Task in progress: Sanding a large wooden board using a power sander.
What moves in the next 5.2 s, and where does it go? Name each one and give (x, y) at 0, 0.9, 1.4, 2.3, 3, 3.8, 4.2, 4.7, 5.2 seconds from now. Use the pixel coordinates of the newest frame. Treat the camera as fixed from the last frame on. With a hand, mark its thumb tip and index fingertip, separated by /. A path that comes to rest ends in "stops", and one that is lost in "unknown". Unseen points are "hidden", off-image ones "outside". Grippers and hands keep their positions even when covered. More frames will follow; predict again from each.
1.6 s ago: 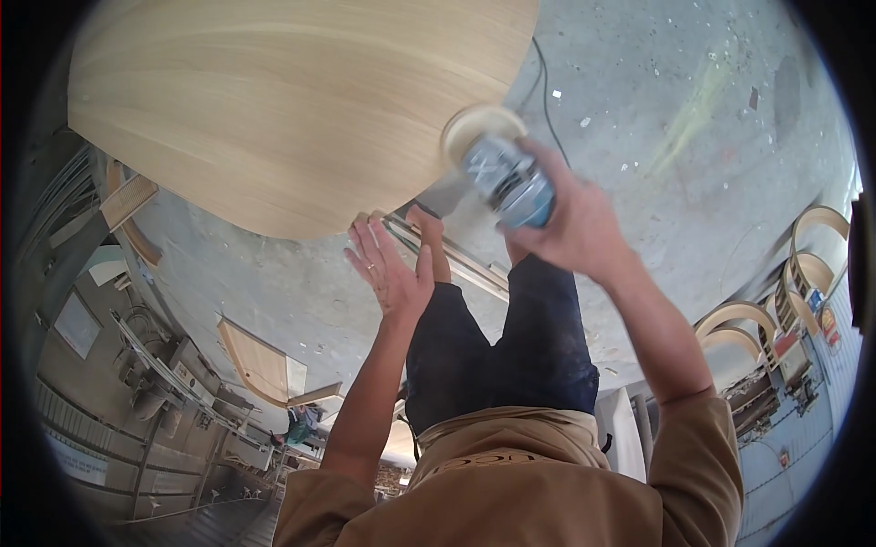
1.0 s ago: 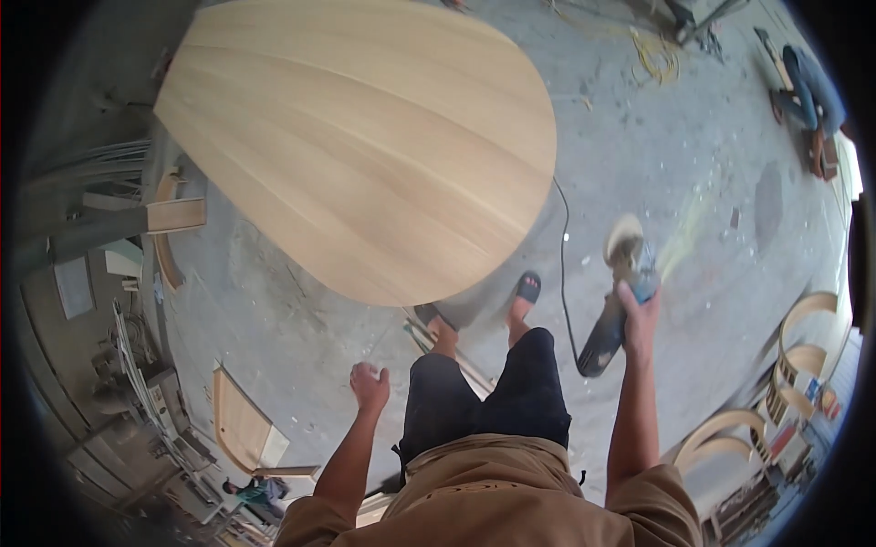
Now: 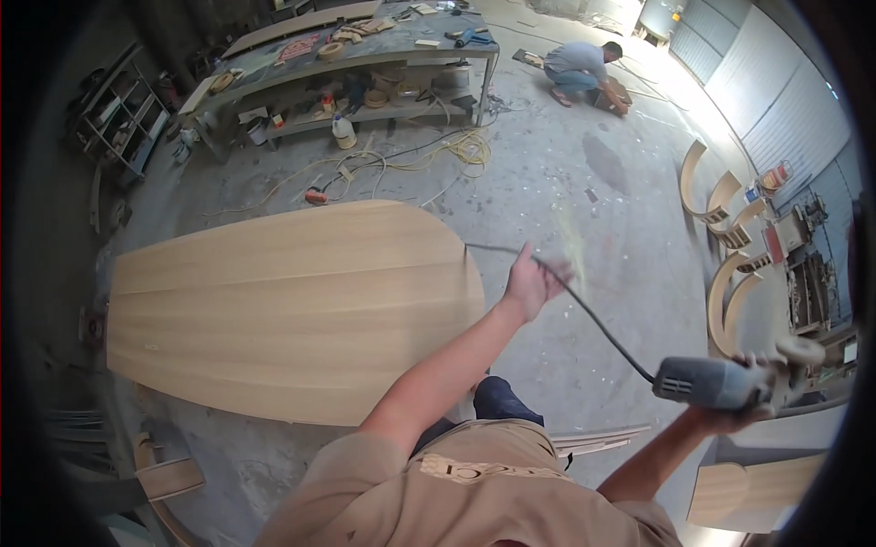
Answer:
blue-grey power sander: (725, 382) (592, 284) (534, 344) (601, 310) (586, 298) (562, 334) (581, 330) (586, 318) (609, 299)
black power cord: (568, 290) (297, 248) (274, 247) (257, 350) (325, 320) (443, 294) (421, 315) (416, 314) hidden
left hand: (520, 239)/(554, 257) (242, 133)/(261, 132) (212, 124)/(231, 117) (168, 239)/(181, 229) (339, 302)/(341, 303) (475, 293)/(480, 269) (452, 311)/(458, 285) (448, 311)/(453, 285) unknown
right hand: (770, 411)/(773, 357) (635, 266)/(615, 243) (588, 329)/(569, 291) (641, 288)/(607, 269) (601, 262)/(587, 276) (561, 360)/(574, 322) (576, 351)/(591, 315) (581, 336)/(595, 306) (595, 310)/(612, 287)

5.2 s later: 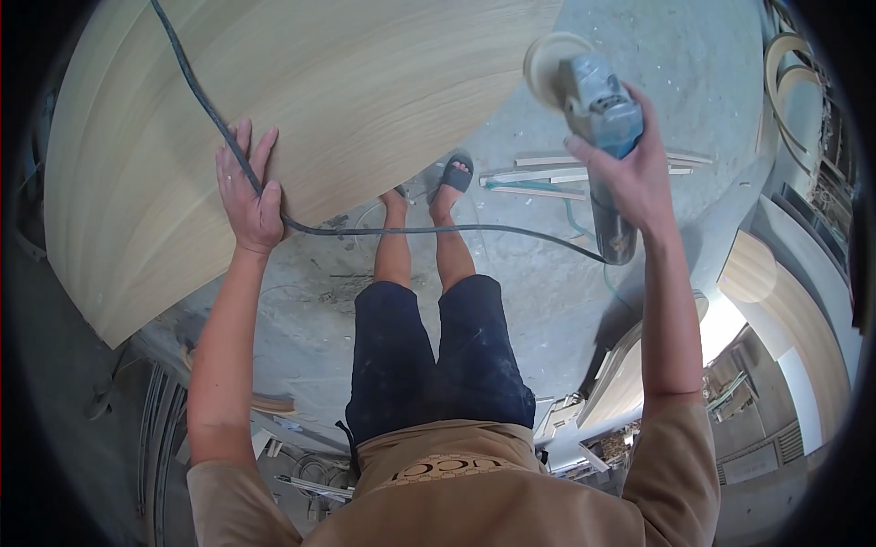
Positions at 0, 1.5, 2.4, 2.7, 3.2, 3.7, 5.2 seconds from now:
blue-grey power sander: (602, 123) (322, 264) (405, 231) (511, 207) (334, 266) (267, 284) (187, 320)
black power cord: hidden (165, 242) (205, 219) (205, 220) (170, 240) (137, 239) (116, 304)
right hand: (566, 150)/(613, 90) (328, 305)/(348, 238) (400, 282)/(438, 210) (474, 223)/(539, 177) (312, 293)/(360, 246) (263, 316)/(291, 272) (192, 341)/(195, 311)

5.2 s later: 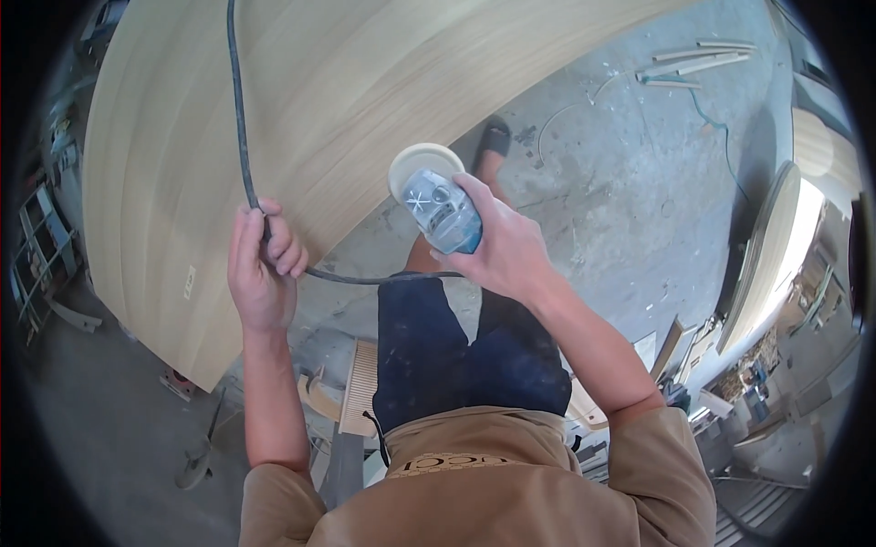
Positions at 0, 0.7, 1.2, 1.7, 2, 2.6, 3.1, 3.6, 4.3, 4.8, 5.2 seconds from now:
blue-grey power sander: (438, 205) (505, 147) (639, 103) (522, 167) (425, 235) (510, 198) (385, 242) (560, 162) (318, 311) (337, 308) (340, 299)
black power cord: (252, 198) (314, 176) (322, 182) (301, 202) (304, 202) (266, 245) (261, 281) (292, 277) (225, 335) (226, 343) (235, 338)
left hand: (250, 212)/(276, 204) (316, 189)/(338, 182) (320, 198)/(345, 190) (298, 210)/(325, 192) (303, 212)/(326, 196) (264, 255)/(287, 233) (258, 292)/(278, 268) (287, 291)/(308, 266) (222, 343)/(237, 327) (224, 349)/(238, 334) (234, 347)/(250, 332)
right hand: (445, 250)/(464, 176) (497, 196)/(537, 128) (618, 103)/(651, 80) (512, 200)/(546, 139) (430, 273)/(446, 211) (476, 212)/(526, 165) (389, 279)/(412, 218) (532, 157)/(570, 127) (325, 338)/(328, 292) (331, 330)/(349, 287) (332, 327)/(356, 284)

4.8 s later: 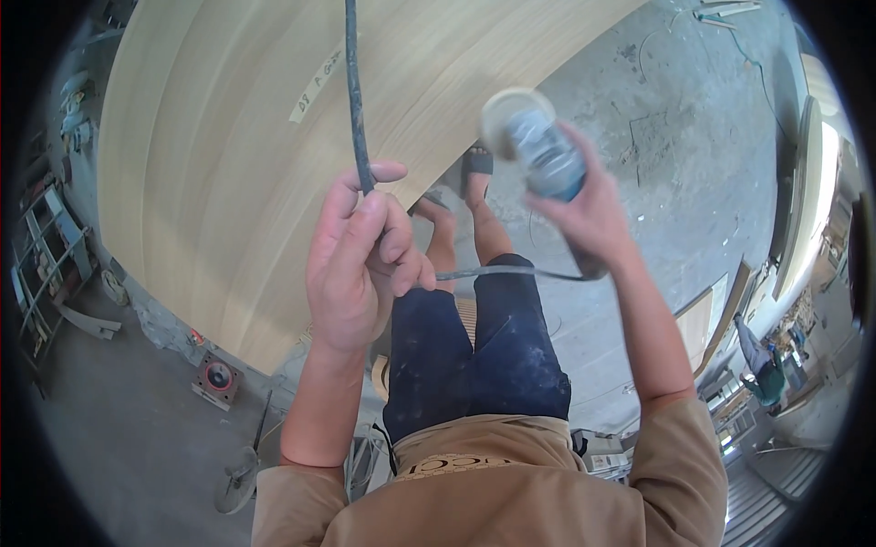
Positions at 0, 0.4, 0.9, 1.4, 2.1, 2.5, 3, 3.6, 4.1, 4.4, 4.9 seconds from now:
blue-grey power sander: (543, 153) (550, 137) (647, 68) (580, 113) (377, 290) (480, 232) (342, 304) (358, 325) (325, 358) (310, 369) (314, 369)
black power cord: (365, 181) (411, 143) (454, 132) (374, 196) (292, 279) (298, 316) (303, 336) (296, 353) (307, 366) (304, 366) (292, 373)
left hand: (363, 188)/(398, 161) (409, 159)/(444, 137) (447, 146)/(483, 130) (361, 208)/(400, 181) (289, 291)/(311, 264) (293, 330)/(315, 303) (305, 358)/(320, 344) (300, 376)/(313, 365) (316, 398)/(329, 393) (314, 395)/(322, 396) (311, 409)/(321, 407)
right hand: (533, 191)/(562, 120) (539, 182)/(570, 117) (630, 82)/(657, 46) (563, 144)/(597, 84) (390, 319)/(394, 265) (452, 255)/(502, 201) (359, 347)/(361, 306) (356, 351)/(371, 312) (330, 380)/(345, 340) (319, 388)/(334, 343) (321, 391)/(314, 355)

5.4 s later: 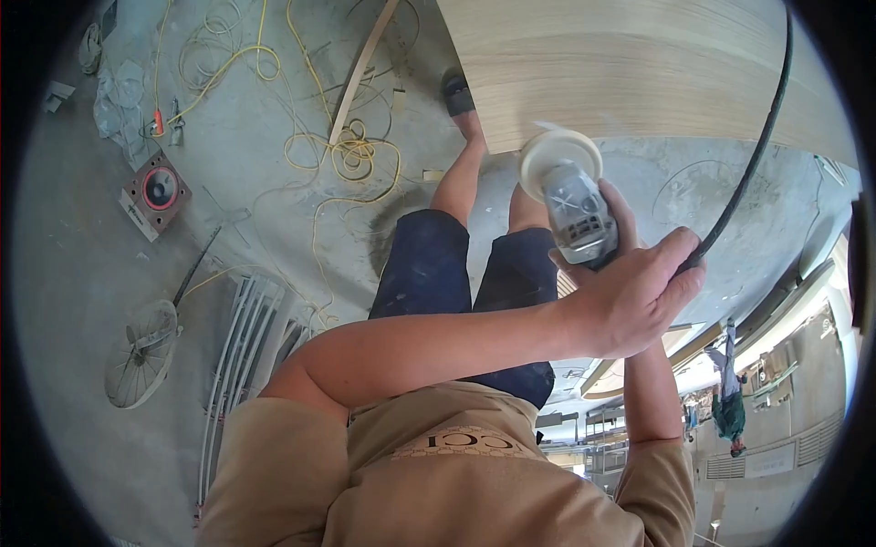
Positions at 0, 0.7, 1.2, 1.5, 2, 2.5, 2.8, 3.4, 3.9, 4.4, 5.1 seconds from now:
blue-grey power sander: (575, 205) (596, 196) (564, 191) (632, 183) (671, 183) (750, 193) (732, 183) (773, 193) (683, 179) (563, 188) (529, 195)
black power cord: (739, 194) (733, 216) (720, 228) (716, 230) (730, 231) (722, 230) (726, 218) (730, 232) (699, 224) (685, 210) (695, 220)
left hand: (698, 277)/(688, 278) (710, 281)/(705, 276) (701, 288)/(702, 283) (699, 284)/(701, 282) (715, 294)/(715, 287) (712, 297)/(716, 284) (720, 287)/(722, 274) (724, 297)/(726, 284) (700, 283)/(696, 264) (663, 284)/(664, 260) (681, 289)/(672, 272)
right hand: (532, 254)/(575, 177) (576, 242)/(635, 176) (602, 248)/(654, 199) (619, 233)/(660, 184) (654, 221)/(693, 180) (734, 193)/(766, 177) (711, 201)/(746, 176) (775, 178)/(785, 176) (658, 205)/(705, 172) (552, 216)/(611, 155) (525, 243)/(574, 164)

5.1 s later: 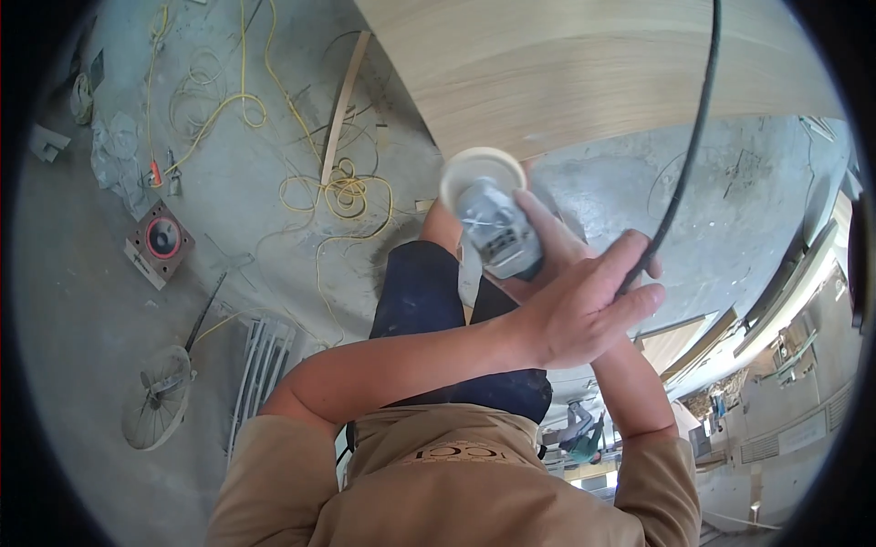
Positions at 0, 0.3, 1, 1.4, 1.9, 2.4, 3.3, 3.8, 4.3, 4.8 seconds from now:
blue-grey power sander: (494, 222) (577, 202) (610, 183) (753, 175) (743, 138) (792, 146) (582, 268) (121, 46) hidden hidden
black power cord: (668, 219) (674, 213) (631, 218) (685, 220) (715, 126) (767, 127) outside outside hidden hidden
left hand: (660, 296)/(651, 278) (661, 296)/(664, 275) (634, 285)/(640, 267) (686, 286)/(686, 275) (718, 251)/(710, 282) (766, 265)/(755, 294) (239, 153)/(278, 124) (179, 157)/(220, 137) unknown
right hand: (499, 269)/(535, 183) (555, 257)/(605, 190) (593, 228)/(643, 171) (750, 166)/(762, 160) (735, 170)/(753, 143) (804, 129)/(797, 125) (785, 254)/(716, 92) unknown

